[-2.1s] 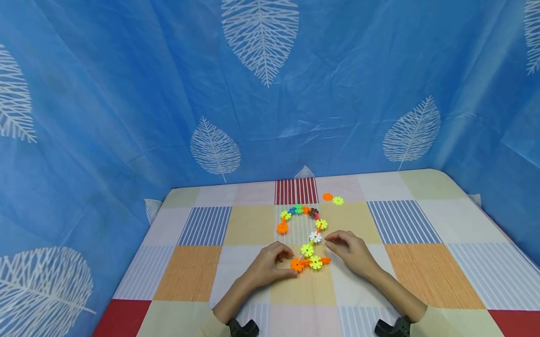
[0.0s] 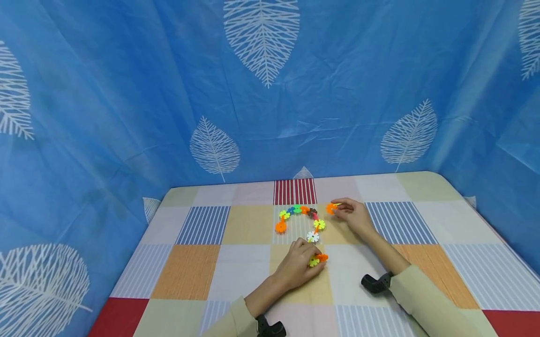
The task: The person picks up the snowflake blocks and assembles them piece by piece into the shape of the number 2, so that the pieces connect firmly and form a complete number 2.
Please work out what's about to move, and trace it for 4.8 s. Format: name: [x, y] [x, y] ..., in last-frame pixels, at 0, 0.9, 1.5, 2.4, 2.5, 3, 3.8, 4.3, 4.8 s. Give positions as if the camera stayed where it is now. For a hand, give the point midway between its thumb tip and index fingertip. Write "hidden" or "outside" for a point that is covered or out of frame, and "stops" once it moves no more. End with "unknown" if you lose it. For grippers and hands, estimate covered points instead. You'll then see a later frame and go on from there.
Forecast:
orange snowflake block: [332, 208] [333, 253] [330, 257] [329, 262] [329, 262] [326, 255] [326, 257] [325, 262] [323, 267]
yellow snowflake block: [337, 203] [337, 203] [337, 203] [338, 207] [340, 211] [339, 244] [338, 255] [336, 260] [336, 266]
left hand: [325, 261] [322, 256] [324, 260] [323, 262] [322, 262] [320, 256] [321, 259] [319, 260] [280, 225]
right hand: [335, 207] [336, 251] [332, 256] [340, 208] [341, 212] [340, 243] [341, 260] [336, 264] [334, 268]

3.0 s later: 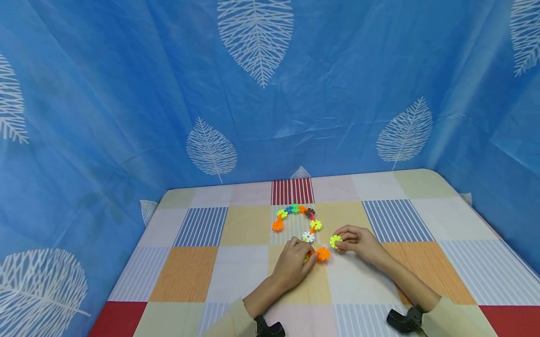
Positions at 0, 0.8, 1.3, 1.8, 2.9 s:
orange snowflake block: [323, 254] [323, 256] [322, 261] [321, 265] [323, 266]
yellow snowflake block: [336, 242] [335, 253] [333, 257] [332, 264] [334, 262]
left hand: [317, 255] [319, 258] [317, 259] [277, 224] [284, 227]
right hand: [338, 241] [338, 258] [333, 262] [331, 267] [334, 267]

